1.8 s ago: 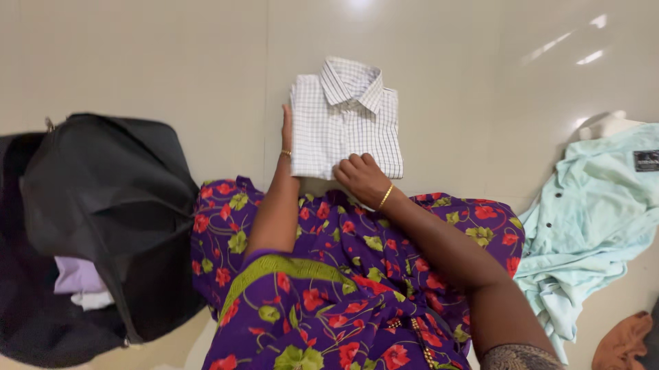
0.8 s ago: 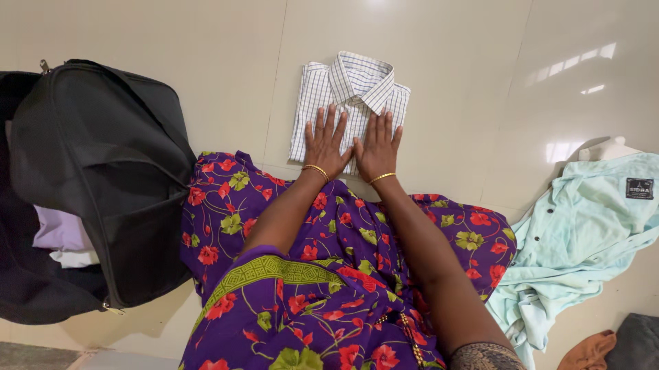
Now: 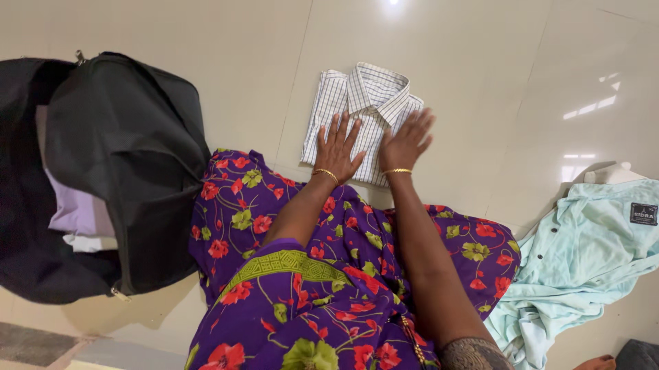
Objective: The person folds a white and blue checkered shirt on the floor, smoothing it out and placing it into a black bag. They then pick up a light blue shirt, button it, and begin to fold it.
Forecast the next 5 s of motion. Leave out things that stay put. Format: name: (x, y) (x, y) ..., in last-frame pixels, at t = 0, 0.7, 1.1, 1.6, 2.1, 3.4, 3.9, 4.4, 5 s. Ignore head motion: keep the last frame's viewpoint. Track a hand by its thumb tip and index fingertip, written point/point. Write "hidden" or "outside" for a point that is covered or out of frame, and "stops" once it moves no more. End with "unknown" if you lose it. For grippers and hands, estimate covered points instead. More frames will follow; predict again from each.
white and blue checkered shirt: (362, 125) (368, 122) (367, 124) (367, 120) (364, 125) (336, 144) (241, 266) (16, 255) (118, 198)
left hand: (361, 153)/(356, 121) (350, 107)/(344, 78) (330, 98)/(316, 70) (339, 136)/(323, 110) (330, 124)/(299, 103) (330, 174)/(328, 152) (251, 263)/(251, 246) outside (103, 182)/(48, 172)
right hand: (385, 130)/(416, 113) (366, 142)/(397, 125) (364, 144)/(396, 125) (378, 142)/(409, 126) (399, 137)/(427, 129) (337, 186)/(341, 141) (252, 348)/(233, 335) (166, 282)/(122, 278) (200, 254)/(188, 254)

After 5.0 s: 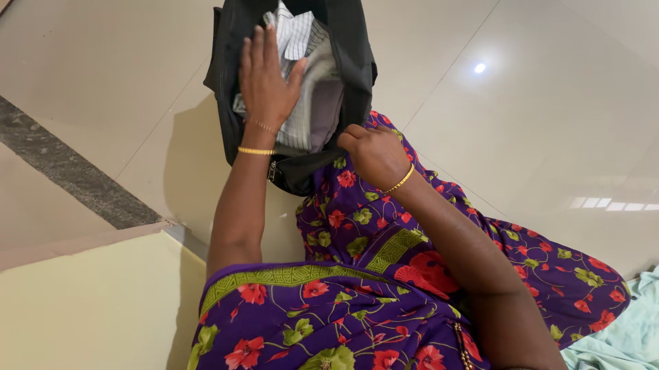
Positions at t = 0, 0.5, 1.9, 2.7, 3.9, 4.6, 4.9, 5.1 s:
white and blue checkered shirt: (304, 82) (291, 82) (230, 92) stops
light blue shirt with dark buttons: (628, 334) (628, 334) (628, 334) (639, 337) (642, 335) (639, 328) outside outside
left hand: (297, 65)/(270, 38) (341, 100)/(313, 45) unknown
right hand: (354, 150)/(346, 146) (348, 154)/(343, 151) (600, 275)/(606, 268) (618, 249)/(647, 250) (638, 264)/outside outside outside outside

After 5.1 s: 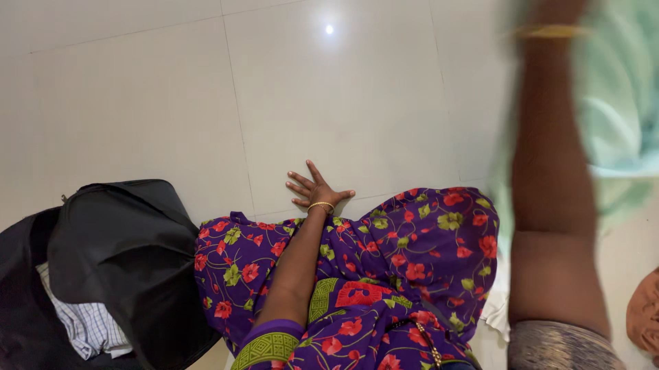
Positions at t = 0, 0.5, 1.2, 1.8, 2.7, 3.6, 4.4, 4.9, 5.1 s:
light blue shirt with dark buttons: (613, 103) (338, 116) (330, 119) (341, 148) (361, 156) (330, 183) (338, 181) (351, 176) (345, 179)
left hand: (355, 193)/(306, 161) (301, 182)/(298, 173) (250, 185)/(242, 181) (299, 221)/(295, 205) (202, 112)/(197, 106) (239, 159)/(232, 165) (288, 147)/(278, 142) (290, 156)/(286, 156) (289, 161)/(286, 161)
right hand: (452, 30)/(454, 16) (348, 209)/(342, 201) (336, 218)/(328, 204) (365, 179)/(354, 171) unknown

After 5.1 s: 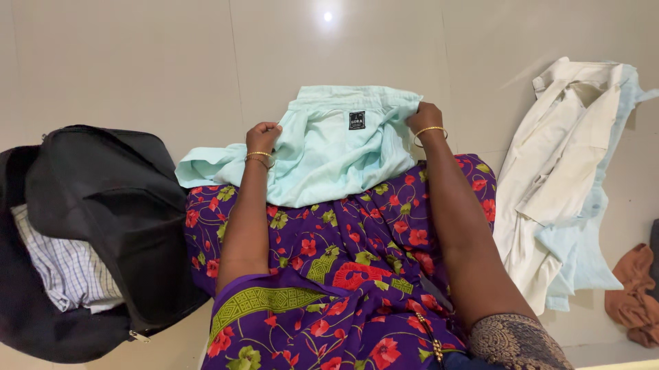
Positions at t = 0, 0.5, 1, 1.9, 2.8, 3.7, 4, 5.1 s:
light blue shirt with dark buttons: (335, 149) (334, 151) (334, 144) (326, 145) (323, 148) (317, 151) (321, 147) (324, 146)
left hand: (281, 127)/(279, 127) (289, 142)/(286, 140) (328, 161)/(322, 157) (328, 162)/(328, 156) (329, 166)/(327, 162) stops
right hand: (407, 121)/(411, 110) (395, 118)/(397, 118) (343, 155)/(350, 156) (331, 163)/(341, 162) (334, 167)/(341, 168) (334, 164)/(339, 167) (334, 168)/(336, 169) (332, 170)/(335, 169)

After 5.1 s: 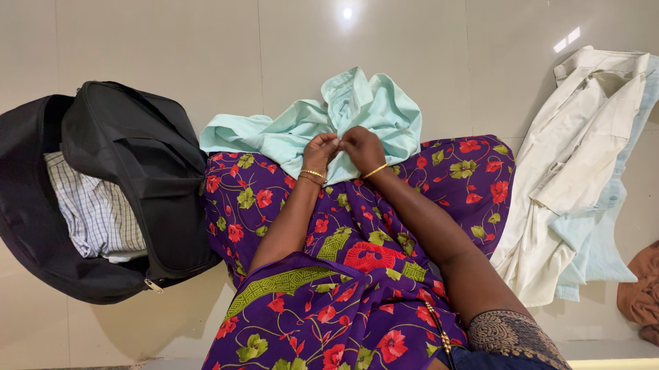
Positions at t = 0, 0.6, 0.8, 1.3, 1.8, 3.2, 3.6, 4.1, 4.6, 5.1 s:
left hand: (337, 141)/(335, 137) (324, 104)/(319, 93) (313, 116)/(310, 102) (316, 134)/(316, 128) (336, 151)/(329, 147) (336, 148)/(334, 142) (336, 147)/(332, 142) (337, 145)/(334, 142) (336, 143)/(332, 134) (329, 128)/(328, 118)
right hand: (344, 144)/(348, 143) (354, 131)/(356, 125) (355, 129)/(355, 124) (355, 135)/(356, 131) (346, 149)/(350, 147) (344, 147)/(345, 146) (346, 149)/(344, 147) (341, 149)/(345, 146) (343, 145)/(343, 144) (354, 124)/(355, 116)

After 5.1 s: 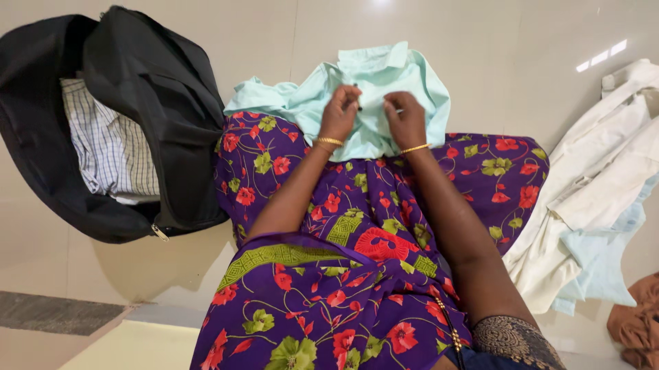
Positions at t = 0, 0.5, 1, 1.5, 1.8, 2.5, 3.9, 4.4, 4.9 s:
light blue shirt with dark buttons: (366, 106) (356, 96) (350, 54) (346, 61) (348, 65) (346, 66) (353, 63) stops
left hand: (357, 106)/(359, 95) (360, 111)/(360, 96) (319, 77)/(318, 59) (317, 110)/(296, 89) (299, 108)/(293, 104) (304, 85)/(298, 62) (344, 108)/(342, 106) (343, 105)/(339, 104) (354, 105)/(354, 103)
right hand: (384, 104)/(386, 97) (378, 65)/(365, 55) outside (391, 74)/(400, 63) (399, 102)/(402, 85) (425, 78)/(429, 68) (366, 105)/(367, 103) (367, 102)/(368, 100) (361, 108)/(362, 105)

